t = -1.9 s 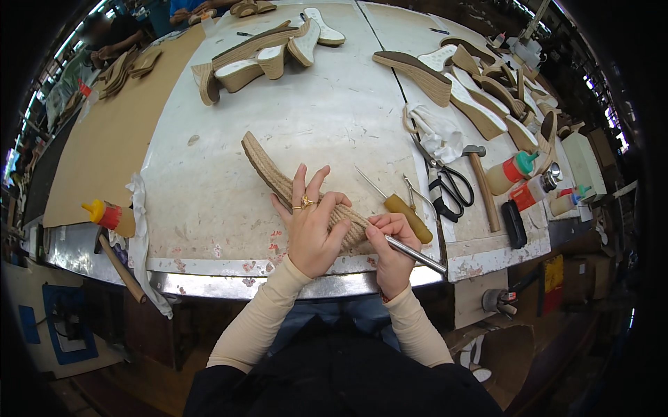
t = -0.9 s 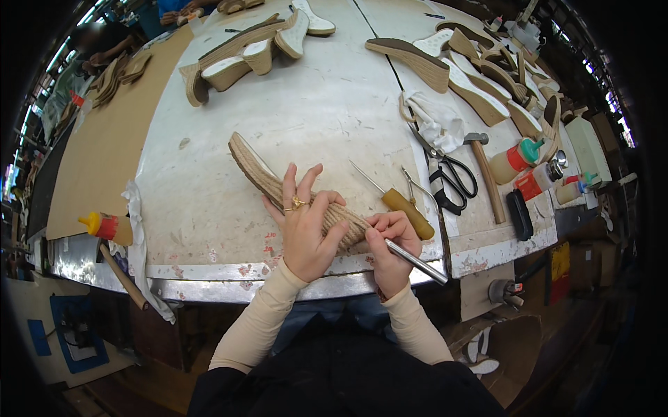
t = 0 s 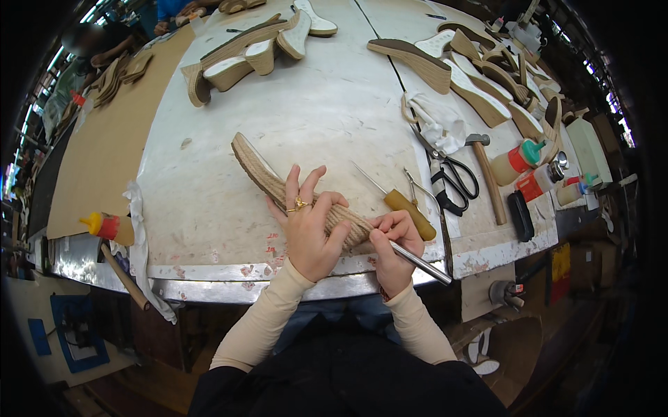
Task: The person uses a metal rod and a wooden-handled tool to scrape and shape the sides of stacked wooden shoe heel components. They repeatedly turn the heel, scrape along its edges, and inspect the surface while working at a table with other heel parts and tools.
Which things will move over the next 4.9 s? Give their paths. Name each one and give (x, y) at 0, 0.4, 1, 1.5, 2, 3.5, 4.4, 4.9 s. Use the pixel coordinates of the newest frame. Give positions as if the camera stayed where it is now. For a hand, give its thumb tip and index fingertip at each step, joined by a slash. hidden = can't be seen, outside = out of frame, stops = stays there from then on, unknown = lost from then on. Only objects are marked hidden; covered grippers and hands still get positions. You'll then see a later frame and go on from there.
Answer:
jute-wrapped wedge sole: (294, 196) (295, 197) (296, 197) (295, 199) (292, 197) (294, 205) (305, 169) (310, 148)
metal rod: (412, 257) (404, 257) (417, 254) (404, 252) (401, 249) (461, 250) (479, 185) (478, 180)
wooden-handled awl: (402, 206) (402, 206) (402, 206) (402, 206) (402, 206) (402, 206) (402, 206) (385, 217)
right hand: (370, 231)/(385, 242) (362, 231)/(375, 237) (374, 229)/(388, 236) (359, 226)/(372, 234) (356, 224)/(368, 231) (409, 219)/(414, 220) (461, 182)/(469, 170) (369, 223)/(376, 203)

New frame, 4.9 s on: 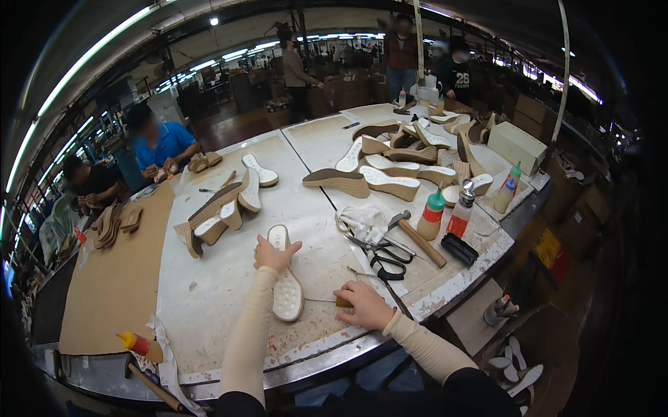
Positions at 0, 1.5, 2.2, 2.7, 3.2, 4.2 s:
jute-wrapped wedge sole: (284, 275) (283, 335) (278, 335) (278, 342) (280, 344) (283, 344)
wooden-handled awl: (342, 302) (309, 354) (314, 350) (308, 366) (306, 370) (312, 362)
left hand: (297, 250)/(263, 238) (244, 339)/(276, 301) (261, 348)/(270, 302) (233, 354)/(266, 314) (235, 356)/(271, 316) (256, 349)/(277, 311)
right hand: (339, 312)/(339, 297) (319, 374)/(297, 340) (333, 370)/(306, 344) (323, 387)/(298, 358) (321, 389)/(297, 362) (323, 380)/(304, 356)

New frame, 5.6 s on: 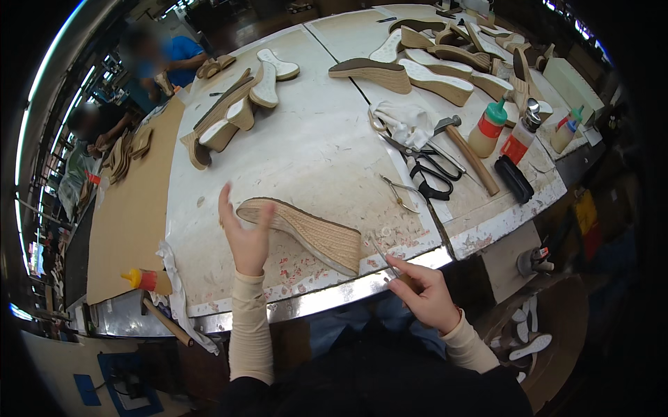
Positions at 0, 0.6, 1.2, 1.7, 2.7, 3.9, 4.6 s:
jute-wrapped wedge sole: (308, 231) (313, 210) (297, 212) (293, 212) (290, 212) (299, 215) (298, 214)
wooden-handled awl: (400, 274) (372, 284) (353, 277) (344, 271) (339, 277) (343, 270) (325, 259)
left hand: (273, 209)/(236, 192) (291, 169)/(255, 161) (267, 180)/(246, 168) (264, 183)/(237, 170) (259, 185)/(236, 174) (263, 184)/(266, 172) (266, 186)/(263, 175)
right hand: (390, 287)/(387, 262) (367, 295)/(359, 271) (350, 287)/(338, 265) (347, 286)/(336, 260) (341, 291)/(331, 264) (342, 279)/(334, 253) (323, 266)/(318, 240)

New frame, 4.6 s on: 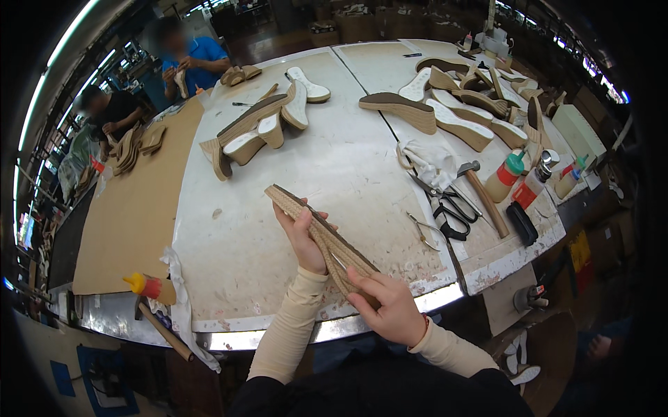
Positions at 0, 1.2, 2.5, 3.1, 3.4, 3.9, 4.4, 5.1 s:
jute-wrapped wedge sole: (326, 241) (340, 255) (345, 256) (342, 256) (336, 253) (335, 250) stops
wooden-handled awl: (361, 289) (420, 246) (385, 282) (375, 282) (373, 282) (366, 288) (363, 296) (362, 294)
left hand: (299, 209)/(293, 197) (311, 205)/(329, 204) (331, 210)/(316, 196) (319, 207)/(313, 197) (312, 208)/(299, 195) (303, 211)/(304, 200) (301, 209)/(311, 203) (303, 212)/(302, 200)
right hand: (352, 295)/(349, 269) (377, 285)/(379, 265) (382, 293)/(373, 266) (373, 298)/(366, 270) (373, 297)/(365, 271) (359, 303)/(356, 270) stops

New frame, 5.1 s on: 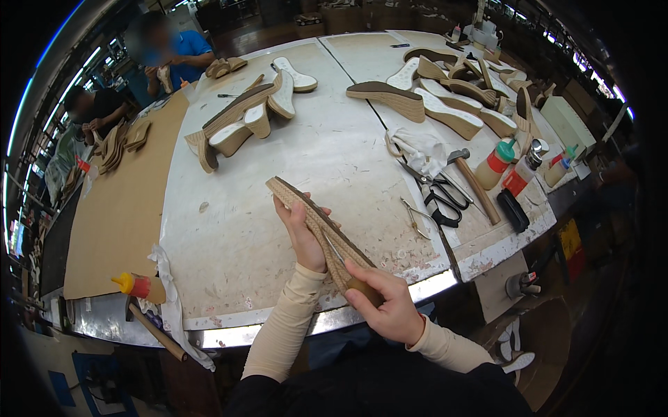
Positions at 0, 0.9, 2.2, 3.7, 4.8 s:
wooden-handled awl: (357, 284) (361, 290) (378, 278) (375, 275) (410, 231)
right hand: (349, 294)/(348, 263) (352, 302)/(351, 267) (375, 293)/(366, 263) (372, 291)/(363, 263) (351, 290)/(372, 254)

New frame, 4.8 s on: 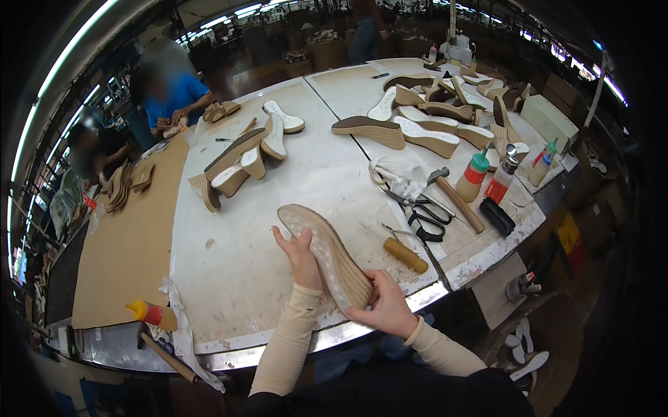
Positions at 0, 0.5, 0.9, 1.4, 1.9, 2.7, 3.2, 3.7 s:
jute-wrapped wedge sole: (329, 261) (510, 266) hidden hidden hidden hidden hidden hidden
jute-wrapped wedge sole: (253, 161) (253, 161) (253, 161) (253, 161) (249, 161) (317, 248) (317, 260) (319, 262)
left hand: (297, 229)/(278, 225) (319, 230)/(304, 221) (330, 239)/(315, 221) (282, 193)/(260, 176) (263, 164)/(248, 152) (321, 283)/(305, 266) (298, 251)/(293, 238) (317, 208)/(292, 199)
right hand: (346, 308)/(364, 275) (475, 296)/(475, 273) (571, 316)/(564, 314) (423, 284)/(427, 283) (394, 298)/(397, 298) (397, 295)/(399, 296) (396, 298)/(398, 298) (404, 281)/(406, 277)

